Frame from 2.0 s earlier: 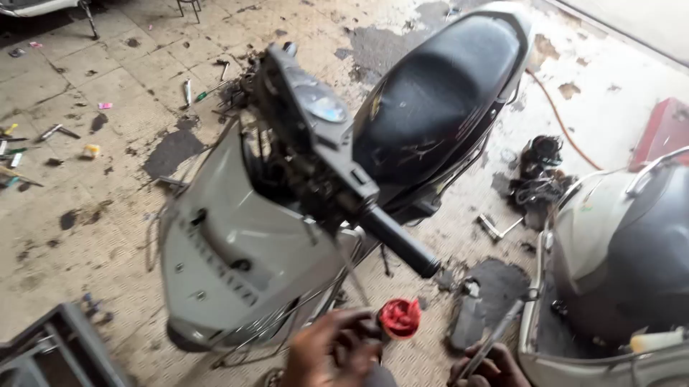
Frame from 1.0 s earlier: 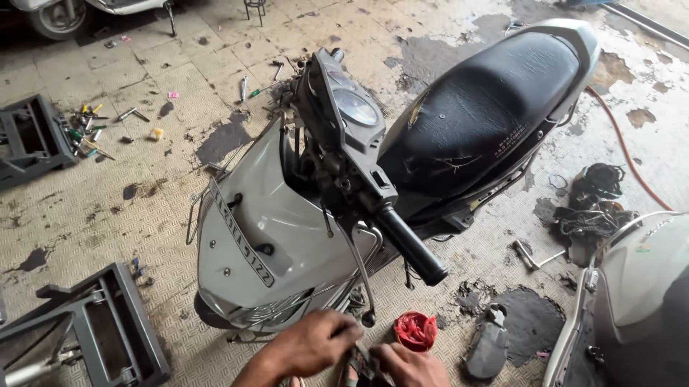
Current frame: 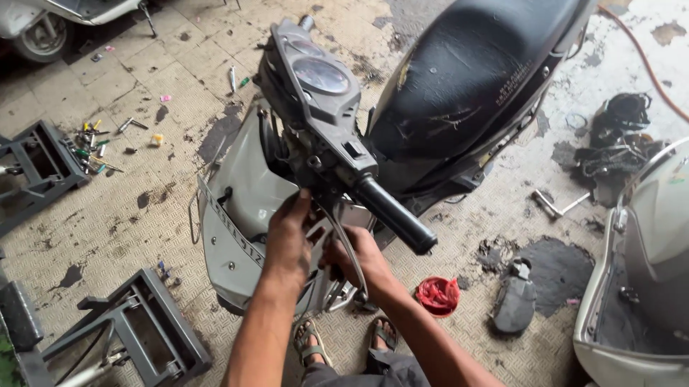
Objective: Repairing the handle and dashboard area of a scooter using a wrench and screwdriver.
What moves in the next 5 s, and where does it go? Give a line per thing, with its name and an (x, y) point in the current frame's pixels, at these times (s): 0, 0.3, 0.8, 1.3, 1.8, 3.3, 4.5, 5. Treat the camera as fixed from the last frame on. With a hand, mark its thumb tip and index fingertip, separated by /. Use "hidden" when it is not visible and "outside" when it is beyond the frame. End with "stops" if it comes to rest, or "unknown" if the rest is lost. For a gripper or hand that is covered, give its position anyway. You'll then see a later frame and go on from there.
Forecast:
long steel ring spanner: (326, 245) (326, 242) (360, 244) (318, 240) (367, 239) (328, 244) (335, 243) (324, 250)
left hand: (306, 192)/(317, 189) (326, 196)/(313, 185) (323, 200)/(312, 175) (325, 198)/(323, 184) (323, 191)/(321, 179) (322, 183)/(324, 183) stops
right hand: (331, 239)/(326, 247) (321, 236)/(318, 247) (361, 256)/(356, 251) (317, 235)/(317, 241) (366, 245)/(363, 242) (323, 249)/(326, 252) (321, 248)/(323, 248) (383, 227)/(379, 226)

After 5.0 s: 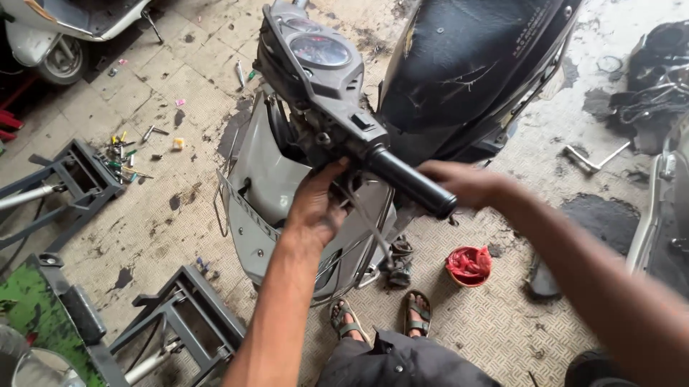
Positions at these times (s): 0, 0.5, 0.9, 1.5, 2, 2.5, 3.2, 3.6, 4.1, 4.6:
long steel ring spanner: (353, 231) (343, 239) (346, 233) (390, 218) (352, 229) (424, 221) (425, 211) (362, 227) (353, 221) (375, 224)
right hand: (410, 202)/(406, 202) (338, 237)/(339, 240) (342, 237)/(334, 224) (384, 229)/(375, 231) (351, 234)/(351, 236) (428, 232)/(410, 226) (425, 226)/(409, 216) (363, 238)/(359, 238) (342, 236)/(341, 233) (373, 238)/(370, 234)

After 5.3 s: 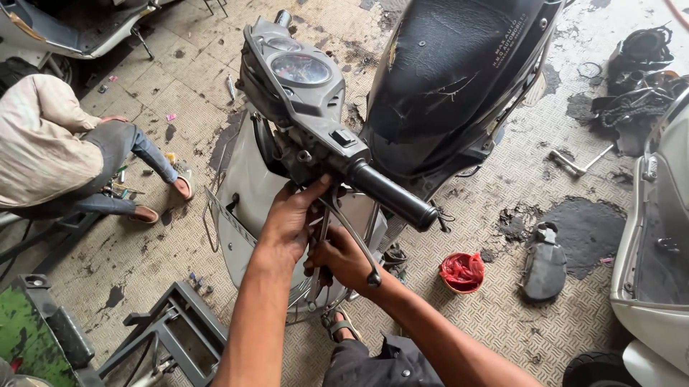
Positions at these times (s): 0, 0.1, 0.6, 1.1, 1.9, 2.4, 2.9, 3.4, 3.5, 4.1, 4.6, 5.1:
long steel ring spanner: (321, 243) (322, 241) (322, 227) (395, 222) (324, 243) (339, 240) (361, 246) (336, 250) (333, 249) (399, 226) (342, 247) (396, 231)
right hand: (317, 244)/(309, 249) (316, 247)/(310, 255) (314, 228)/(309, 229) (388, 229)/(385, 230) (319, 245)/(315, 251) (332, 249)/(329, 250) (354, 258)/(353, 269) (331, 253)/(328, 262) (327, 249)/(325, 258) (410, 245)/(405, 240) (336, 251)/(333, 261) (396, 237)/(399, 246)

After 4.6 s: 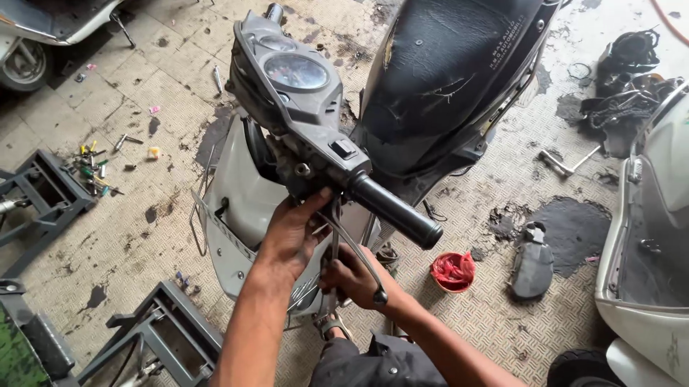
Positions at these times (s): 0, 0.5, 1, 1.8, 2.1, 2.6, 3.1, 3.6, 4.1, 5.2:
long steel ring spanner: (335, 254) (391, 238) (327, 254) (394, 237) (339, 258) (328, 255) (402, 229) (335, 255) (380, 236) (350, 255)
right hand: (329, 259)/(326, 268) (391, 245)/(394, 254) (322, 260)/(316, 262) (413, 255)/(399, 257) (336, 276)/(332, 278) (323, 262)/(317, 265) (405, 250)/(411, 251) (328, 258)/(325, 267) (387, 256)/(383, 253) (347, 269)/(342, 271)

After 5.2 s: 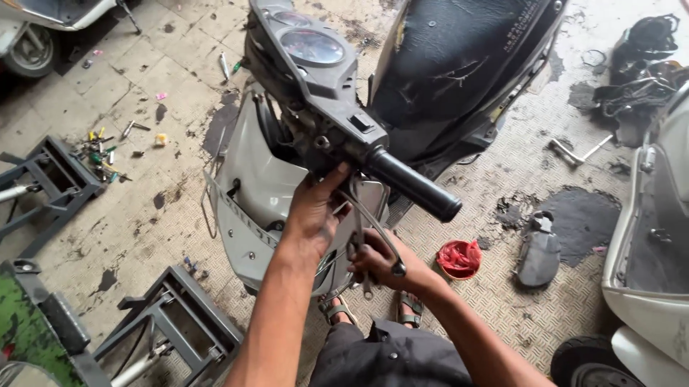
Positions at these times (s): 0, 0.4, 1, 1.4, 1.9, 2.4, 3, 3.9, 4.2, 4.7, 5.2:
long steel ring spanner: (361, 234) (351, 226) (367, 232) (349, 232) (377, 226) (339, 238) (336, 228) (403, 212) (370, 231) (345, 235) (404, 214)
right hand: (358, 248)/(352, 251) (348, 248)/(348, 247) (365, 253)/(362, 257) (346, 260)/(346, 263) (377, 251)/(376, 257) (332, 249)/(327, 257) (326, 238)/(324, 251) (415, 225)/(409, 219) (367, 246)/(359, 249) (339, 239)/(330, 241) (409, 226)/(396, 213)

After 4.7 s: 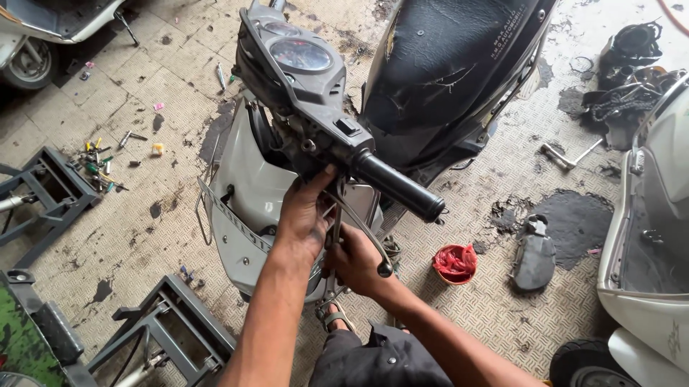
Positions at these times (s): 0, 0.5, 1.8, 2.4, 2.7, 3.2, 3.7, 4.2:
long steel ring spanner: (335, 236) (393, 215) (338, 236) (402, 207) (374, 224) (369, 226) (365, 227) (393, 221)
right hand: (329, 240)/(319, 243) (398, 226)/(386, 214) (334, 241)/(322, 237) (415, 222)/(407, 216) (371, 241)/(369, 246) (367, 251)/(361, 249) (362, 246)/(360, 252) (411, 246)/(398, 245)

